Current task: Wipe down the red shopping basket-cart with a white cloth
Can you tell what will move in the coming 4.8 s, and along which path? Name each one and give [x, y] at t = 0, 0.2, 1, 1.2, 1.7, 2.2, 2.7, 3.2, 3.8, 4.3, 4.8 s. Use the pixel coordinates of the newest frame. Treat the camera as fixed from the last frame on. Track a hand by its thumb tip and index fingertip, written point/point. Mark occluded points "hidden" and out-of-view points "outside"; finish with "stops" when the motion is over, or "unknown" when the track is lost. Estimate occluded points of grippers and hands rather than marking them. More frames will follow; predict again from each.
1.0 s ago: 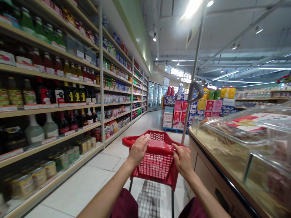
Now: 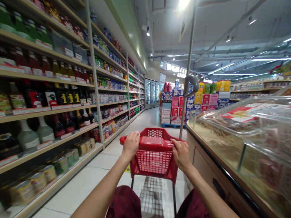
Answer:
white cloth: hidden hidden [152, 138] [151, 141] [167, 148] [175, 141] [169, 144] [168, 142] [180, 140] [170, 142] [169, 141]
left hand: [144, 137]/[146, 134] [153, 140]/[156, 134] [149, 140]/[149, 135] [146, 143]/[149, 138] [149, 144]/[150, 138] [149, 145]/[149, 138] [150, 145]/[150, 138] [151, 145]/[151, 139] [152, 145]/[151, 138] [153, 144]/[152, 138] [155, 143]/[155, 136]
right hand: [174, 147]/[171, 140] [175, 147]/[171, 140] [155, 140]/[155, 132] [149, 143]/[150, 140] [174, 146]/[169, 141] [175, 144]/[171, 140] [176, 147]/[171, 142] [174, 146]/[170, 140] [181, 143]/[177, 137] [176, 146]/[172, 139] [175, 145]/[171, 139]

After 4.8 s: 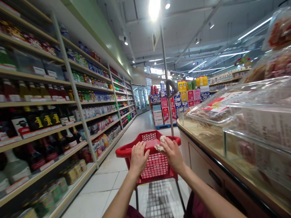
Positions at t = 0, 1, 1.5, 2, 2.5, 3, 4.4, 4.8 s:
red shopping basket-cart: [151, 158] [154, 156] [163, 146] [153, 151] [154, 159] [151, 156] stops
white cloth: [161, 144] [171, 142] [172, 137] [155, 142] [154, 144] [143, 141] [145, 145] [132, 145]
right hand: [167, 148]/[162, 142] [172, 143]/[168, 136] [171, 139]/[170, 134] [159, 143]/[157, 136] [155, 147]/[155, 134] [158, 145]/[157, 135] [161, 146]/[159, 137] [162, 148]/[159, 138]

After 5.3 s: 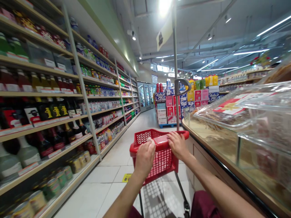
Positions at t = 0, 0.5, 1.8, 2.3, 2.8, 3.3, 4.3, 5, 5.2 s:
red shopping basket-cart: [157, 154] [151, 153] [147, 158] [148, 158] [149, 157] [147, 160] [151, 160] stops
white cloth: [150, 142] [137, 156] [160, 145] [149, 151] [170, 158] [181, 140] [181, 142] [184, 147] [182, 160]
left hand: [154, 150]/[156, 144] [136, 153]/[136, 150] [157, 157]/[159, 150] [150, 159]/[153, 152] [163, 156]/[168, 150] [153, 169]/[151, 155] [155, 172]/[154, 156] [156, 174]/[154, 156] [156, 174]/[155, 156]
right hand: [167, 140]/[164, 136] [160, 144]/[156, 142] [179, 144]/[176, 145] [186, 142]/[183, 144] [169, 160]/[170, 147] [183, 147]/[176, 141] [189, 144]/[181, 139] [190, 160]/[182, 154] [189, 169]/[180, 161]

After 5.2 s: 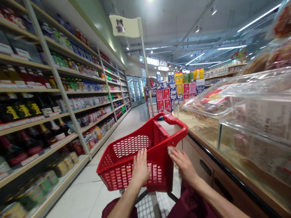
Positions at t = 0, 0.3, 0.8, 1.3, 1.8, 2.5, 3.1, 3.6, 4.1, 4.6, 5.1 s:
white cloth: [170, 150] [169, 155] [170, 155] [170, 153] [182, 134] [182, 126] [169, 132] [173, 131] [164, 137] [155, 143] [147, 149]
right hand: [177, 157]/[168, 151] [177, 161]/[167, 156] [179, 160]/[169, 154] [177, 162]/[168, 155] [187, 148]/[181, 138] [184, 136]/[177, 130] [176, 138]/[168, 134] [174, 138]/[167, 133] [165, 142]/[159, 138] [159, 146]/[153, 142] [151, 151]/[146, 148]

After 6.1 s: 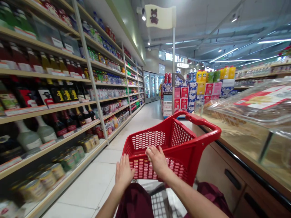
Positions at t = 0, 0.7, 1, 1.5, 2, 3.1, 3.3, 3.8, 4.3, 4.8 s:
white cloth: [148, 151] [128, 161] [135, 157] [150, 163] [161, 165] [183, 156] [192, 144] [197, 142] [193, 136] [189, 136]
left hand: [131, 169]/[129, 155] [124, 172]/[124, 158] [125, 172]/[125, 157] [137, 169]/[139, 154] [148, 169]/[150, 153] [167, 166]/[171, 151] [167, 166]/[171, 150] [166, 166]/[169, 150] [164, 165]/[166, 150] [165, 166]/[166, 149]
right hand: [148, 155]/[145, 152] [130, 174]/[127, 170] [138, 173]/[134, 168] [151, 175]/[147, 170] [163, 172]/[158, 167] [188, 164]/[180, 158] [197, 159]/[188, 151] [204, 156]/[195, 149] [196, 144]/[189, 138] [198, 140]/[189, 135]

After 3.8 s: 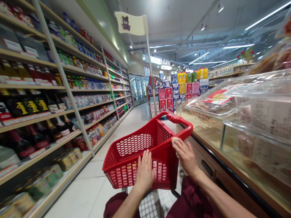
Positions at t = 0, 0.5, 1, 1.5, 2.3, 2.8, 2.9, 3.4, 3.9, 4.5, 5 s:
red shopping basket-cart: [145, 153] [145, 153] [145, 152] [145, 152] [144, 151] [147, 152] [147, 151] [147, 150] [147, 149] [148, 148] [149, 146]
white cloth: [174, 140] [170, 136] [167, 136] [166, 134] [168, 132] [167, 133] [168, 131] [155, 143] [161, 136] [146, 147] [152, 144]
left hand: [148, 170]/[151, 153] [146, 169]/[148, 153] [147, 170]/[148, 152] [148, 171]/[148, 152] [150, 167]/[148, 150] [153, 168]/[150, 151] [153, 168]/[150, 151] [151, 170]/[148, 153] [146, 172]/[143, 154] [142, 173]/[140, 156] [142, 177]/[138, 158]
right hand: [180, 153]/[172, 148] [174, 143]/[167, 138] [175, 139]/[167, 135] [173, 138]/[166, 135] [173, 136]/[167, 132] [168, 139]/[163, 136] [168, 139]/[163, 136] [161, 146]/[155, 143] [160, 144]/[156, 140] [149, 151]/[144, 148] [152, 151]/[147, 146]

